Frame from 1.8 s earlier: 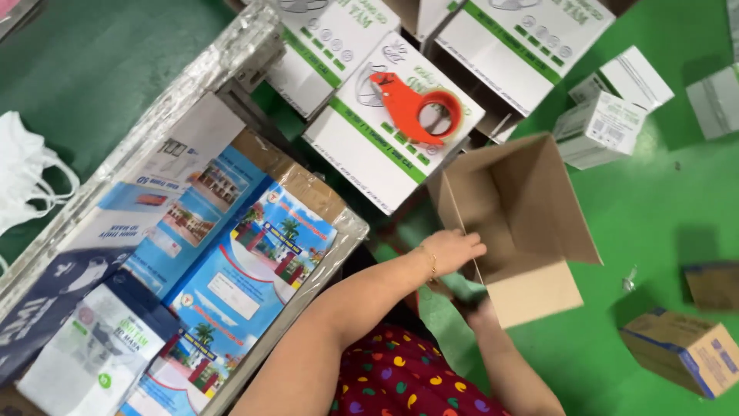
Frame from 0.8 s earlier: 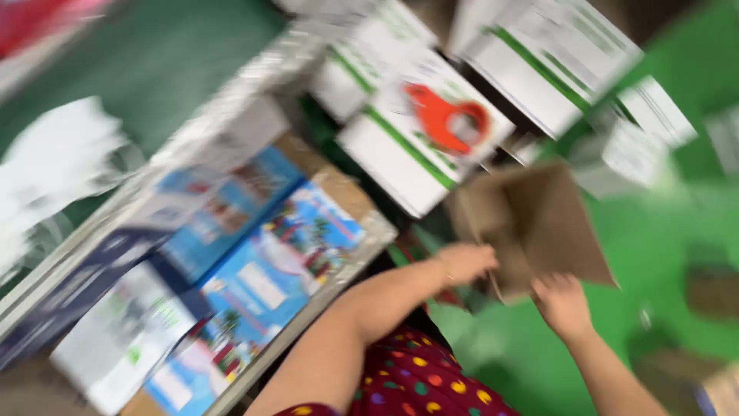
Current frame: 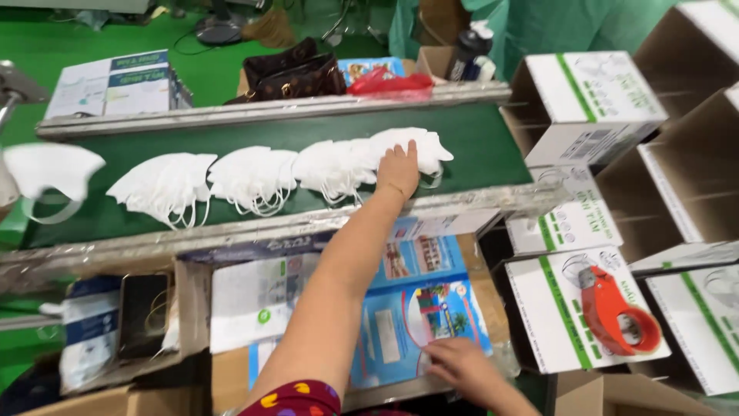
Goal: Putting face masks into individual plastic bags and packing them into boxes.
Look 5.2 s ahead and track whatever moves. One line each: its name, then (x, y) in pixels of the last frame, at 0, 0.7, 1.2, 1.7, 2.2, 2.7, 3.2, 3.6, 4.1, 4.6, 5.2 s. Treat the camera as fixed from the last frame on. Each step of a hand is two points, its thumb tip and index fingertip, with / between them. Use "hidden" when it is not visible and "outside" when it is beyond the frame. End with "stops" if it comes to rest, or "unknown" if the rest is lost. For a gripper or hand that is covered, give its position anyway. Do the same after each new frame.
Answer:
stack of white face masks: (412, 153) (403, 313) (392, 313) (392, 313) (424, 299) (376, 316) (390, 309) hidden hidden hidden hidden
stack of white face masks: (335, 168) (335, 168) (335, 168) (335, 168) (335, 168) (335, 168) (335, 168) (335, 168) (335, 168) (335, 168) (354, 166)
white and navy plastic mask bag: (271, 300) (271, 300) (271, 300) (271, 300) (288, 291) (327, 295) (364, 329) (364, 320) (371, 343) (373, 334) (437, 287)
left hand: (417, 174)/(411, 143) (371, 328)/(359, 270) (377, 345)/(383, 284) (379, 330)/(393, 292) (333, 298)/(329, 291) (354, 312)/(349, 307) (363, 298)/(357, 285) (373, 296)/(370, 295) (381, 310)/(376, 306) (383, 305)/(379, 298) (358, 189)/(353, 165)
right hand: (435, 371)/(430, 348) (418, 327)/(421, 308) (395, 330)/(400, 304) (386, 330)/(386, 311) (421, 309)/(423, 297) (381, 317)/(380, 305) (388, 333)/(384, 318) (388, 336)/(383, 326) (394, 327)/(391, 323) (399, 323)/(399, 324) (459, 312)/(479, 290)

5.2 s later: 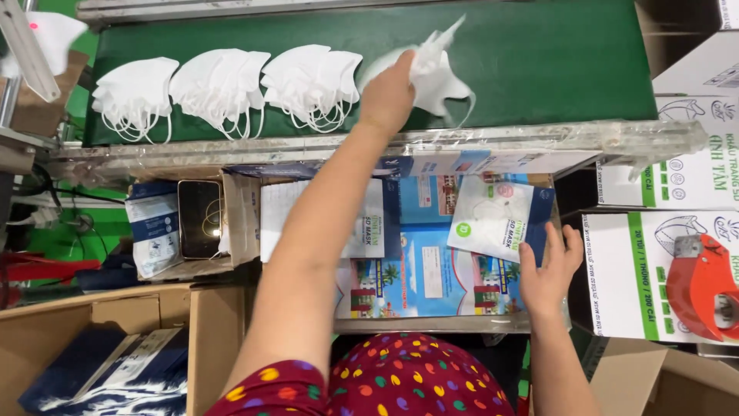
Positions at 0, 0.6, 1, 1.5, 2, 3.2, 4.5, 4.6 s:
stack of white face masks: (413, 64) (370, 230) (324, 221) (379, 227) (412, 270) (460, 258) hidden hidden
white and navy plastic mask bag: (500, 218) (482, 212) stops
white and navy plastic mask bag: (364, 220) (364, 220) (364, 220) (364, 220) (364, 220) (344, 217) (406, 269) (405, 268)
left hand: (415, 93)/(411, 60) (368, 250)/(377, 236) (346, 250)/(351, 238) (389, 258)/(392, 242) (406, 290)/(391, 221) (393, 240)/(386, 229) (420, 237)/(416, 233) (425, 238)/(420, 234)
right hand: (522, 246)/(552, 225) (471, 83)/(496, 90) (508, 116)/(513, 107) (426, 279)/(434, 257) (440, 279)/(440, 252) (474, 266)/(472, 259) (435, 269)/(427, 262) (433, 276)/(426, 271)

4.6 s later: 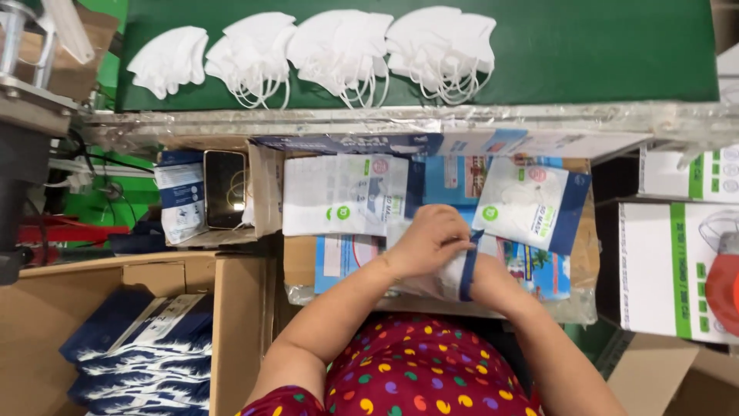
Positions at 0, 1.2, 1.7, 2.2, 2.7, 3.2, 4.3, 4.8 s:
stack of white face masks: (440, 49) (460, 39) (472, 219) (452, 254) (481, 262) (448, 239) hidden hidden
white and navy plastic mask bag: (436, 260) (550, 210) (539, 204) stops
white and navy plastic mask bag: (352, 195) (352, 195) (352, 195) (352, 195) (357, 203) (410, 202) (433, 255) (440, 273)
left hand: (461, 230)/(456, 226) (457, 78)/(452, 23) (427, 234)/(429, 180) (433, 275)/(455, 236) (404, 216)/(404, 200) (429, 242)/(424, 235) (439, 227)/(435, 224) (451, 257)/(447, 249)
right hand: (462, 272)/(455, 266) (570, 234)/(590, 218) (481, 241)/(486, 214) (446, 268)/(457, 234) (487, 276)/(480, 254) (458, 244)/(463, 234) (453, 271)/(453, 266) (462, 256)/(459, 250)

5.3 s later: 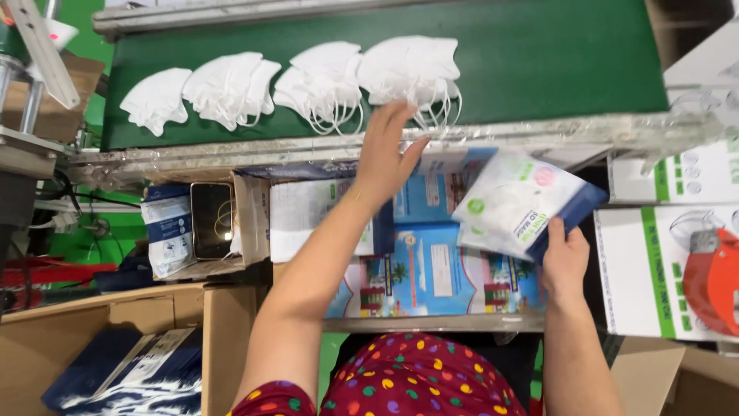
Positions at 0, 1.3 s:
stack of white face masks: (410, 72) (429, 255)
left hand: (425, 144)/(414, 111) (414, 257)/(425, 220)
right hand: (545, 221)/(536, 221) (434, 271)/(437, 251)

